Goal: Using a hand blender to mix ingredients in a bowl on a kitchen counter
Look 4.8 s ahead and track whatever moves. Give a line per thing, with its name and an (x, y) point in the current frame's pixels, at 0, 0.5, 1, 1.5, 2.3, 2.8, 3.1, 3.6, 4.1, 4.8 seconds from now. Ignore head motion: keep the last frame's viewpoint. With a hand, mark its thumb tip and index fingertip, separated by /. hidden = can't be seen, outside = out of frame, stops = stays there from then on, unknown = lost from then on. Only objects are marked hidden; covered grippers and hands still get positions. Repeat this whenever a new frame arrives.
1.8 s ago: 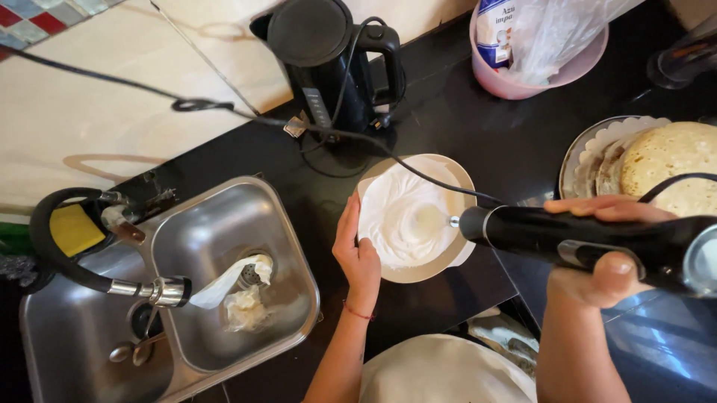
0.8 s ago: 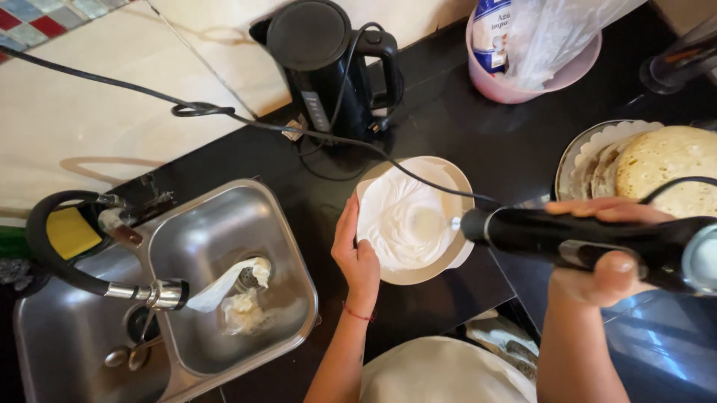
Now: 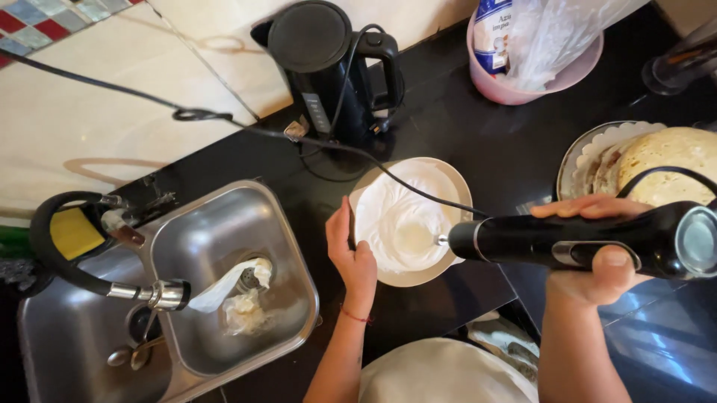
black hand blender: (577, 241) (571, 247) (570, 250) (570, 250) (572, 251) (570, 250) (570, 248) (575, 248) (568, 252) (564, 253)
left hand: (355, 245)/(346, 201) (363, 231)/(349, 212) (356, 216)/(344, 200) (364, 213)/(358, 199) (353, 233)/(349, 198) (360, 236)/(364, 197) (357, 240)/(363, 199) (358, 236)/(370, 205) (357, 219)/(358, 193) (358, 221)/(354, 199)
right hand: (606, 250)/(591, 213) (589, 260)/(576, 221) (586, 266)/(573, 224) (587, 267)/(573, 224) (593, 264)/(577, 224) (579, 269)/(573, 224) (583, 266)/(574, 222) (591, 267)/(585, 221) (586, 270)/(571, 225) (578, 273)/(566, 225)

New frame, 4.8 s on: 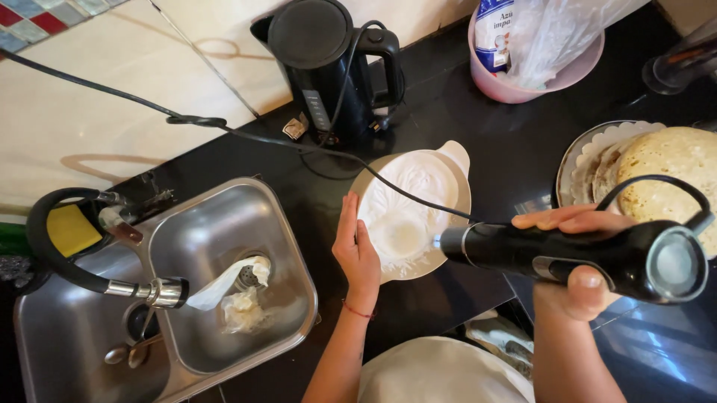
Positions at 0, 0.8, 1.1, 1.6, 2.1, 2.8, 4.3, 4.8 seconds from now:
black hand blender: (566, 253) (568, 248) (566, 249) (552, 258) (545, 250) (535, 253) (574, 244) (564, 245)
right hand: (580, 272)/(568, 225) (574, 269)/(573, 221) (589, 264)/(573, 221) (602, 290)/(577, 231) (570, 316)/(574, 225) (557, 319)/(557, 228) (604, 275)/(605, 218) (588, 287)/(592, 224)

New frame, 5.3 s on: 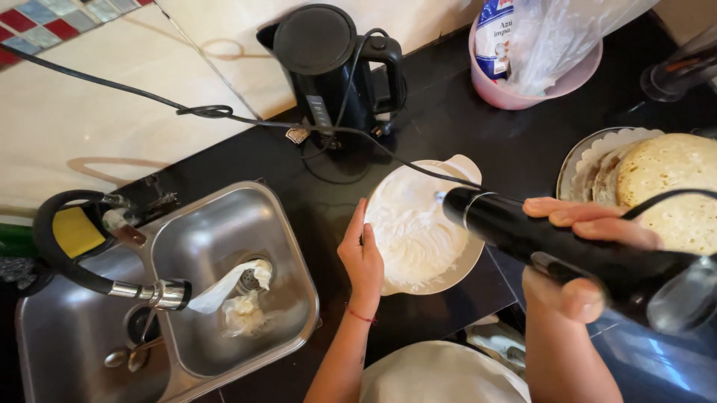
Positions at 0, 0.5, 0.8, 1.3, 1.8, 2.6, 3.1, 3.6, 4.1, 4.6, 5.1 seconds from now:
black hand blender: (566, 247) (567, 251) (565, 244) (579, 241) (582, 239) (592, 237) (583, 251) (573, 255) (564, 256) (573, 254) (580, 254)
right hand: (591, 301)/(595, 227) (627, 311)/(605, 229) (585, 285)/(595, 221) (586, 269)/(604, 213) (605, 273)/(615, 214) (600, 254)/(603, 207) (613, 263)/(594, 223) (633, 272)/(595, 224) (622, 281)/(586, 228) (585, 270)/(570, 223) (582, 280)/(599, 224)

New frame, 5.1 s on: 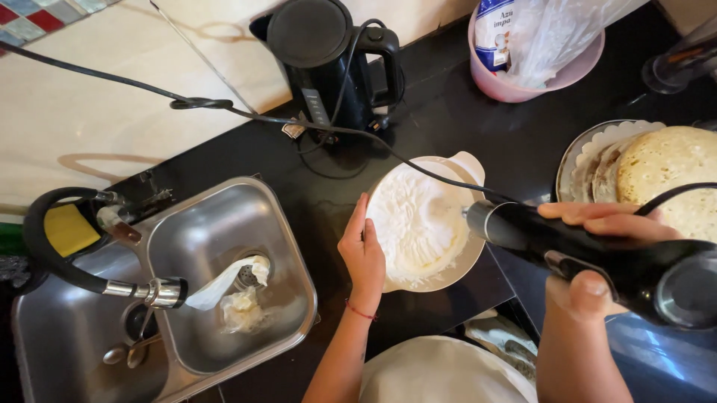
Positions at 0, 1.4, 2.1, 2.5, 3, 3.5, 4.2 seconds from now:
black hand blender: (583, 252) (568, 253) (577, 254) (589, 253) (592, 260) (578, 248) (581, 246)
right hand: (584, 279)/(601, 220) (595, 302)/(597, 231) (652, 297)/(624, 228) (609, 272)/(596, 224) (635, 292)/(620, 229) (643, 294)/(625, 223) (633, 298)/(623, 225)

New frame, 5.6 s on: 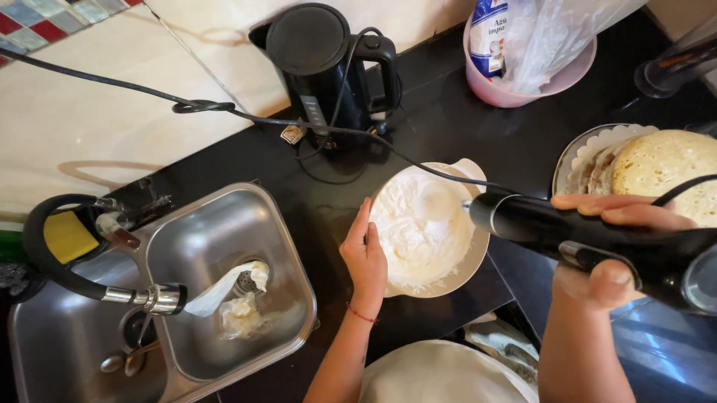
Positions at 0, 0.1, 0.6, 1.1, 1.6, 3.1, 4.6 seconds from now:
black hand blender: (589, 238) (593, 240) (591, 251) (569, 248) (564, 241) (564, 235) (573, 234)
right hand: (613, 269)/(619, 209) (617, 261)/(623, 208) (634, 261)/(614, 221) (642, 266)/(596, 220) (638, 260)/(596, 212) (617, 278)/(610, 210) (614, 264)/(610, 203)

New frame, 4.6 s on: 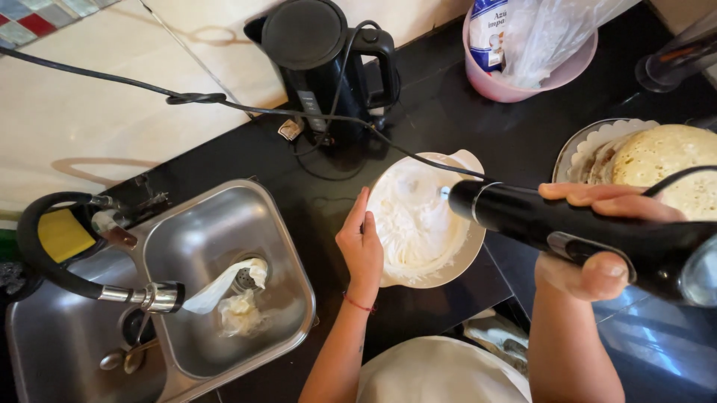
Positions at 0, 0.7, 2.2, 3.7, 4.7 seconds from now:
right hand: (616, 261)/(611, 199) (600, 252)/(599, 207) (635, 252)/(612, 199) (612, 247)/(591, 205) (567, 251)/(580, 203)

